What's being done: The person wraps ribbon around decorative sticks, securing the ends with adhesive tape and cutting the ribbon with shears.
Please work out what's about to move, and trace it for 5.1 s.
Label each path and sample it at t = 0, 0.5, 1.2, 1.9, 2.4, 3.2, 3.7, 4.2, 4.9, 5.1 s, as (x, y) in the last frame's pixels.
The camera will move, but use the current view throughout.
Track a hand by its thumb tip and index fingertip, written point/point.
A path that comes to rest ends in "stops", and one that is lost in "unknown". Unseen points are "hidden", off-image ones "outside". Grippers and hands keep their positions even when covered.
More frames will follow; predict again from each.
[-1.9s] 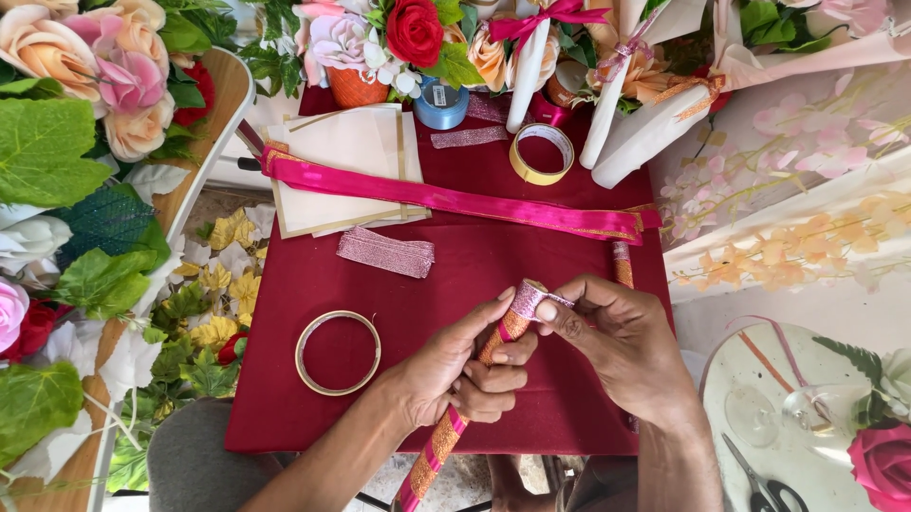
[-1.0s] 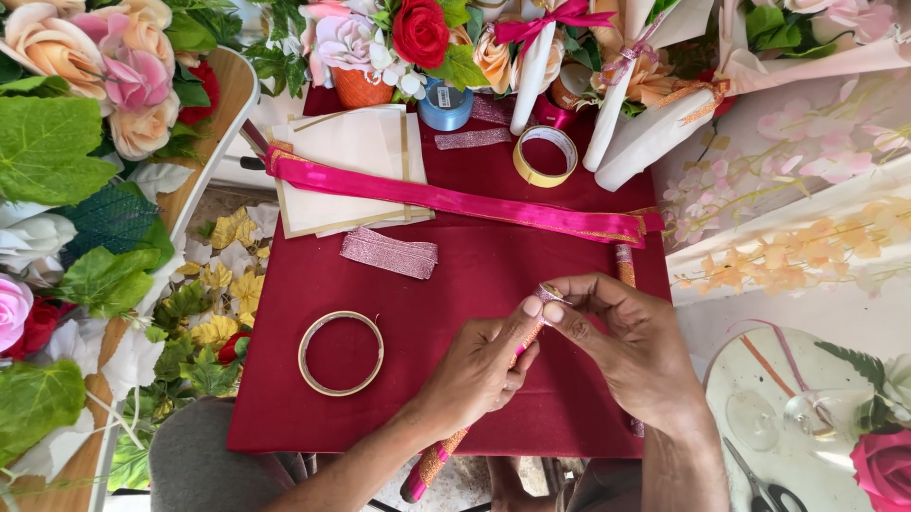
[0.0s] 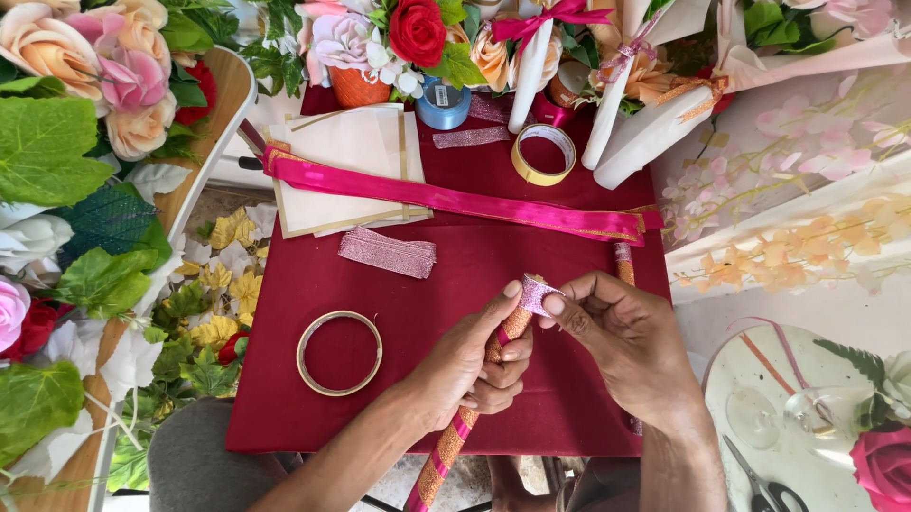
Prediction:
orange and pink ribbon-wrapped stick: (473, 404) (471, 403) (471, 404) (473, 407) (484, 392) (488, 389) (502, 407) (512, 420) (510, 431) (506, 431)
pink glitter ribbon piece: (538, 296) (533, 296) (532, 298) (533, 307) (555, 298) (558, 300) (573, 326) (590, 343) (594, 351) (592, 350)
left hand: (517, 283)/(502, 355) (514, 286)/(501, 358) (513, 291)/(498, 358) (512, 304)/(492, 368) (545, 312)/(553, 352) (538, 314)/(539, 361) (560, 326)/(552, 378) (577, 347)/(562, 394) (584, 355)/(575, 405) (581, 358)/(577, 406)
right hand: (550, 306)/(545, 309) (544, 304)/(539, 309) (544, 309)/(545, 319) (544, 320)/(527, 286) (559, 307)/(558, 304) (744, 506)/outside outside outside (609, 380)/(604, 382) (607, 375)/(601, 377)

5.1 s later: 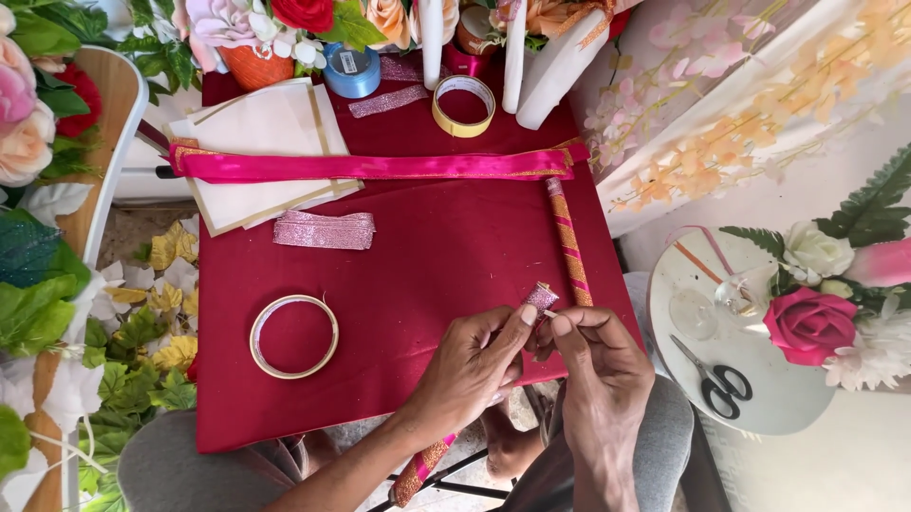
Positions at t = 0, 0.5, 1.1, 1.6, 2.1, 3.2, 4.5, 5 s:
orange and pink ribbon-wrapped stick: (471, 395) (468, 396) (465, 397) (500, 409) (509, 379) (507, 393) (428, 460) (316, 390)
pink glitter ribbon piece: (541, 299) (537, 300) (536, 304) (573, 345) (559, 316) (570, 292) hidden hidden
left hand: (531, 308)/(536, 356) (530, 313)/(525, 358) (530, 322)/(516, 364) (556, 348)/(544, 402) (541, 314)/(539, 371) (557, 293)/(560, 346) (455, 407)/(478, 446) (292, 322)/(342, 324)
right hand: (559, 320)/(554, 323) (551, 316)/(547, 321) (544, 318)/(545, 321) (571, 367)/(572, 349) outside (902, 319)/outside (488, 396)/(466, 407) (306, 222)/(308, 196)

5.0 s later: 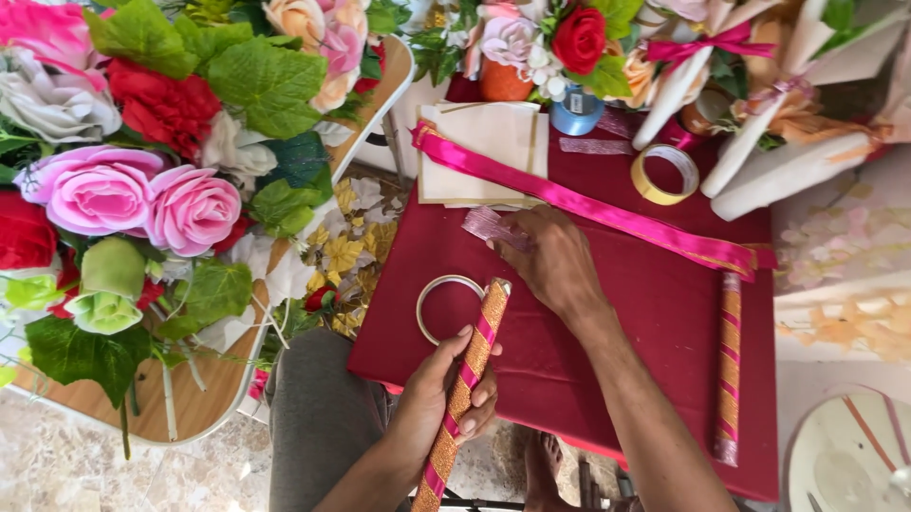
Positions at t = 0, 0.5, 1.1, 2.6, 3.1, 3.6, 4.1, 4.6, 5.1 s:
orange and pink ribbon-wrapped stick: (460, 402) (453, 401) (456, 403) (583, 359) (580, 345) (574, 344) (561, 342) (557, 346) (551, 347)
pink glitter ribbon piece: hidden hidden hidden (486, 436) hidden hidden hidden hidden (439, 394)
pink glitter ribbon strip: (495, 226) (489, 223) (496, 219) (679, 313) (671, 327) (683, 327) (674, 320) stops
left hand: (462, 331)/(503, 352) (456, 330)/(494, 351) (458, 331)/(500, 348) (667, 292)/(657, 327) (668, 315)/(624, 346) (659, 310)/(615, 350) (660, 309)/(655, 334) (657, 310)/(622, 350) (655, 311)/(627, 349)
right hand: (496, 246)/(506, 223) (493, 241)/(506, 233) (509, 226)/(516, 219) (688, 332)/(684, 311) (670, 333)/(674, 318) (696, 326)/(697, 320) (691, 322)/(698, 321) (683, 314)/(683, 316) (682, 310)/(683, 315)

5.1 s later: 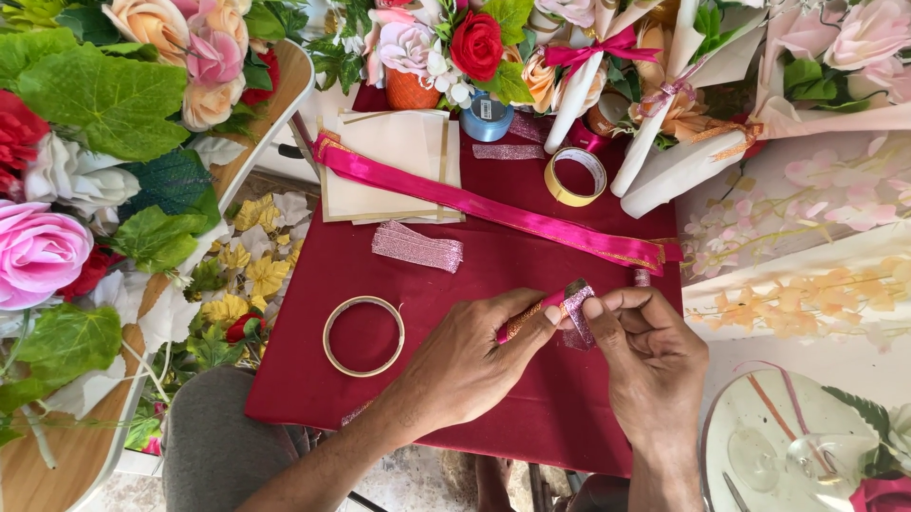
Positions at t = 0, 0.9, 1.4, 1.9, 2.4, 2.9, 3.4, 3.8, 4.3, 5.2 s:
orange and pink ribbon-wrapped stick: (467, 356) (450, 344) (488, 354) (514, 364) (493, 362) (486, 366) (479, 365) (478, 366) (478, 366) (496, 371)
pink glitter ribbon piece: (352, 418) (333, 392) (404, 380) (441, 382) (400, 365) (372, 331) (363, 331) (364, 332) (362, 331) hidden
pink glitter ribbon strip: (578, 313) (569, 314) (594, 343) (611, 361) (611, 370) (622, 408) (614, 411) (612, 413) (614, 414) (619, 336)
left hand: (559, 310)/(541, 349) (562, 310)/(514, 347) (583, 345)/(548, 372) (599, 356)/(545, 387) (600, 368)/(563, 394) (612, 406)/(537, 407) (603, 403)/(528, 400) (603, 403)/(528, 401) (606, 410)/(537, 403) (605, 333)/(565, 383)
right hand: (590, 305)/(592, 310) (586, 317)/(587, 312) outside outside outside (668, 423)/(657, 419) (623, 412)/(616, 411) (615, 414)/(625, 420) (619, 415)/(624, 412) (607, 370)/(594, 347)

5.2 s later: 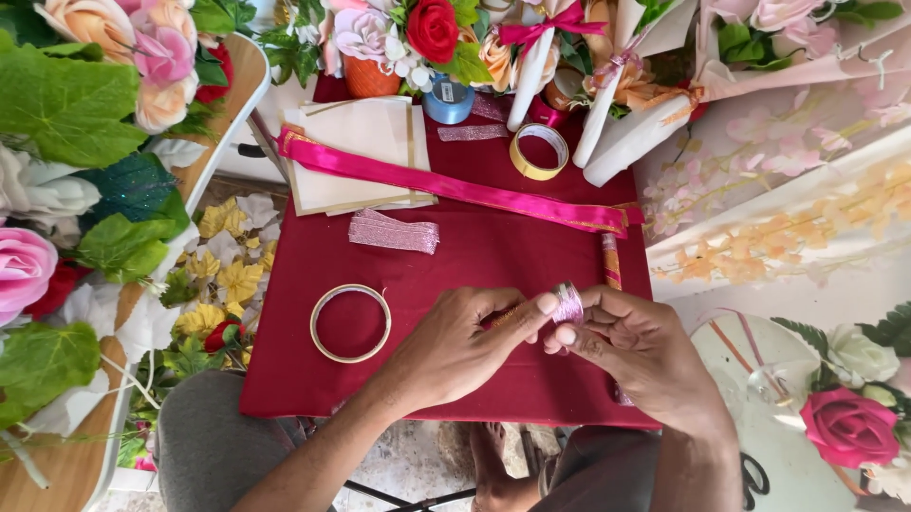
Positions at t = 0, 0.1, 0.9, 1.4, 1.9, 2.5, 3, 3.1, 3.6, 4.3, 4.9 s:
orange and pink ribbon-wrapped stick: (450, 353) (452, 351) (461, 352) (469, 355) (457, 344) (463, 337) (463, 349) (464, 351) (466, 345) (495, 351) (497, 351)
pink glitter ribbon piece: hidden hidden hidden hidden hidden (443, 435) (421, 445) (420, 442) (411, 425) (447, 429) (460, 446)
pink glitter ribbon strip: (567, 306) (561, 301) (550, 299) (559, 301) (568, 316) (538, 304) (537, 318) (543, 314) (551, 324) (571, 348) (573, 330)
black-handled scissors: (749, 475) (749, 475) (749, 475) (749, 475) (749, 475) (749, 475) (749, 475) (749, 475) (749, 475) (712, 436) (608, 410)
left hand: (550, 303)/(518, 357) (543, 296)/(522, 353) (517, 277)/(499, 351) (538, 300)/(502, 337) (536, 315)/(498, 315) (534, 306)/(537, 295) (555, 344)/(545, 327) (548, 330)/(542, 323) (552, 329)/(556, 333) (578, 353)/(585, 346) (582, 334)/(588, 333)
right hand: (558, 339)/(546, 319) (556, 341)/(546, 325) (555, 314)/(552, 319) (566, 302)/(560, 302) (567, 304)/(573, 311) (553, 317)/(554, 299) (561, 319)/(558, 312) (564, 316)/(562, 309) (597, 378)/(592, 352) (717, 463)/(733, 450) (608, 471)/(562, 427)

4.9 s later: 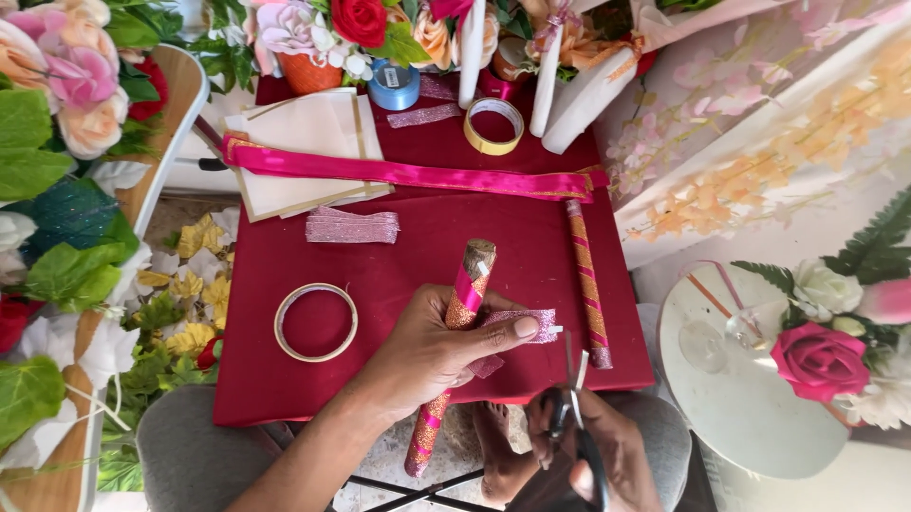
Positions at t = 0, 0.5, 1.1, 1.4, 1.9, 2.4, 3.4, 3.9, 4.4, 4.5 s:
orange and pink ribbon-wrapped stick: (448, 358) (432, 357) (433, 359) (434, 360) (434, 360) (433, 360) (434, 365) (435, 364) (400, 330) (401, 333)
pink glitter ribbon piece: (416, 465) (395, 465) (388, 463) (388, 465) (388, 464) (387, 465) (383, 469) (385, 468) (375, 441) (372, 443)
pink glitter ribbon strip: (527, 326) (514, 326) (514, 329) (514, 329) (514, 328) (511, 328) (506, 334) (506, 333) (466, 290) (472, 294)
black-handled scissors: (572, 405) (541, 402) (533, 398) (534, 398) (532, 398) (532, 397) (533, 397) (536, 394) (563, 338) (557, 322)
left hand: (534, 329)/(545, 326) (521, 328)/(529, 331) (522, 332)/(535, 327) (522, 330)/(533, 329) (522, 331)/(529, 329) (522, 330)/(530, 328) (523, 334)/(528, 336) (521, 331)/(526, 334) (476, 289)/(487, 290) (478, 293)/(490, 294)
right hand: (577, 470)/(536, 423) (553, 455)/(515, 420) (536, 441)/(522, 421) (534, 435)/(528, 422) (532, 434)/(529, 427) (528, 431)/(531, 429) (529, 427)/(529, 427) (529, 422)/(532, 427) (567, 366)/(586, 355) (562, 343)/(584, 334)

